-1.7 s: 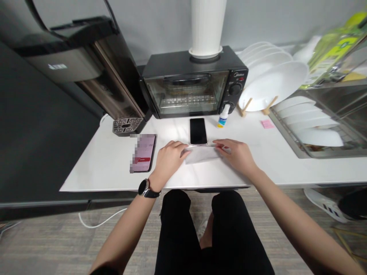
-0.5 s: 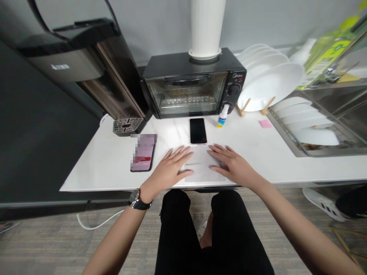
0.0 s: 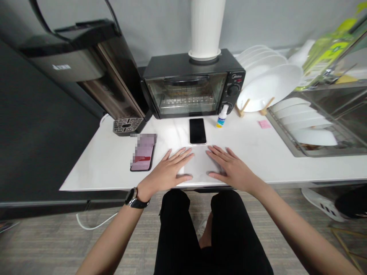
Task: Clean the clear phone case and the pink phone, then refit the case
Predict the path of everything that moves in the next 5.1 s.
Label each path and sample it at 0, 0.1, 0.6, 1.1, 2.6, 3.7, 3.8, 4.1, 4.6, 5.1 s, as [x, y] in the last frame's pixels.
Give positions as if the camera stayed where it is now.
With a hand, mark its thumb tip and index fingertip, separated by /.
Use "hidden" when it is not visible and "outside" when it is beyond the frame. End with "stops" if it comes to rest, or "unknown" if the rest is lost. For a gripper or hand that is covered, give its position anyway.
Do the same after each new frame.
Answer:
small white spray bottle: [222, 118] [222, 118] [222, 118] [222, 118] [209, 133] [208, 133] [208, 135] [208, 143] [208, 147] [208, 148]
right hand: [215, 176]/[212, 153] [215, 176]/[212, 153] [212, 165]/[210, 144] [212, 158]/[208, 141] [204, 136]/[202, 134] [209, 131]/[208, 140] [208, 135]/[212, 143] [203, 147]/[211, 148] stops

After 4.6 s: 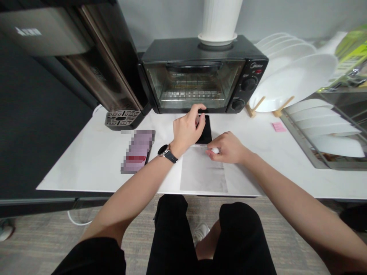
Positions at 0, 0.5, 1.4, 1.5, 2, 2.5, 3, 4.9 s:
small white spray bottle: [216, 150] [216, 151] [218, 133] [218, 133] [237, 124] [241, 122] [245, 119] [252, 113]
pink phone with black screen: [205, 131] [205, 131] [205, 131] [205, 131] [205, 131] [205, 131] [207, 130] [211, 126]
left hand: [205, 117]/[205, 109] [205, 117]/[206, 109] [219, 134]/[224, 115] [220, 134]/[224, 115] [214, 125]/[214, 106] [210, 120]/[212, 112] [208, 121]/[208, 112] [213, 136]/[213, 114]
right hand: [211, 152]/[219, 155] [210, 152]/[219, 154] [214, 136]/[217, 132] [214, 136]/[218, 133] [242, 115]/[235, 130] [249, 109]/[240, 115] [260, 107]/[246, 113] [224, 110]/[214, 119]

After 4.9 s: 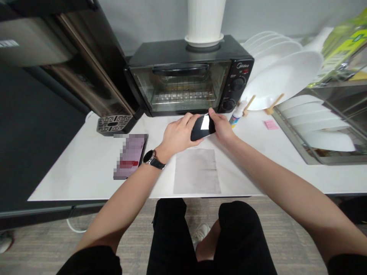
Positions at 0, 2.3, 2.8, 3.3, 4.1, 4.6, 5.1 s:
light grey cleaning cloth: [197, 171] [197, 171] [197, 171] [197, 171] [197, 171] [198, 168] [205, 156]
pink phone with black screen: [201, 128] hidden [203, 129] [202, 133] [195, 133] stops
clear phone case: [203, 131] [206, 134] [207, 134] [206, 137] [198, 130] [174, 158] [193, 164]
right hand: [213, 112]/[205, 121] [225, 110]/[215, 115] [225, 110]/[218, 116] [223, 109]/[214, 118] [219, 113]/[209, 116] [213, 172]/[210, 163] [221, 166]/[214, 154]

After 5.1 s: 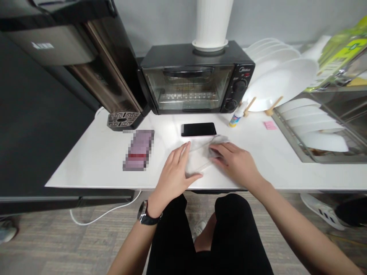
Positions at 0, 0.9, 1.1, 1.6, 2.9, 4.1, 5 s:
light grey cleaning cloth: [208, 151] [203, 157] [201, 157] [204, 158] [194, 160] [201, 153] [193, 156]
clear phone case: [198, 156] [193, 162] [194, 162] [196, 163] [208, 155] [194, 161] [205, 152]
left hand: [201, 174]/[195, 145] [194, 175]/[188, 149] [195, 175]/[189, 148] [197, 173]/[192, 147] [196, 175]/[190, 147] [197, 172]/[182, 143] [194, 174]/[189, 144]
right hand: [222, 159]/[217, 147] [216, 174]/[211, 159] [209, 175]/[207, 155] [216, 181]/[211, 163] [200, 191]/[195, 166] [201, 174]/[202, 154] [190, 187]/[187, 166]

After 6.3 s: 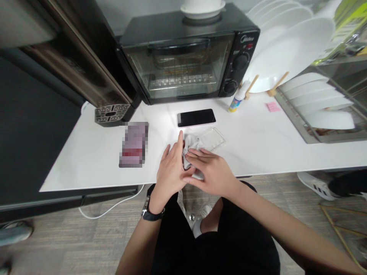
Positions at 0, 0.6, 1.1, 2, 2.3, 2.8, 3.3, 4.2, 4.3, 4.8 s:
light grey cleaning cloth: [193, 150] [199, 142] [206, 142] [197, 146] [197, 152] [191, 150] [207, 137] [190, 150] [192, 153] [189, 149]
clear phone case: [206, 142] [190, 153] [193, 151] [194, 150] [208, 139] [207, 139] [195, 151] [204, 140] [206, 139] [203, 140]
right hand: [191, 176]/[188, 155] [196, 162]/[197, 143] [217, 157]/[212, 144] [194, 166]/[195, 145] [204, 175]/[198, 159] [189, 175]/[188, 153] [208, 155]/[208, 138] [188, 182]/[187, 159] [198, 179]/[194, 160] [185, 179]/[186, 161]

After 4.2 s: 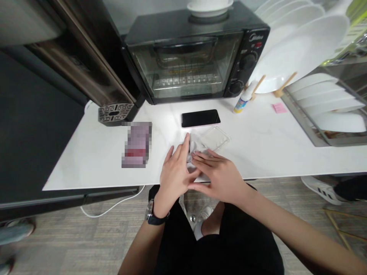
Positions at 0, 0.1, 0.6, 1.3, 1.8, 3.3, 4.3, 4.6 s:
light grey cleaning cloth: [196, 151] [198, 154] [194, 150] [192, 155] [204, 139] [204, 153] [200, 152] [220, 136]
clear phone case: [210, 141] [212, 141] [209, 142] [204, 142] [197, 155] [216, 140] [216, 139] [204, 150]
left hand: [201, 166]/[189, 136] [202, 166]/[190, 136] [201, 166]/[193, 137] [200, 168]/[192, 138] [202, 167]/[196, 138] [204, 167]/[198, 139] [201, 167]/[198, 138] [201, 165]/[196, 136]
right hand: [194, 184]/[192, 160] [204, 182]/[199, 161] [190, 181]/[191, 162] [189, 185]/[190, 161] [205, 160]/[206, 140] [216, 176]/[208, 159] [202, 180]/[198, 155] [222, 154]/[217, 141]

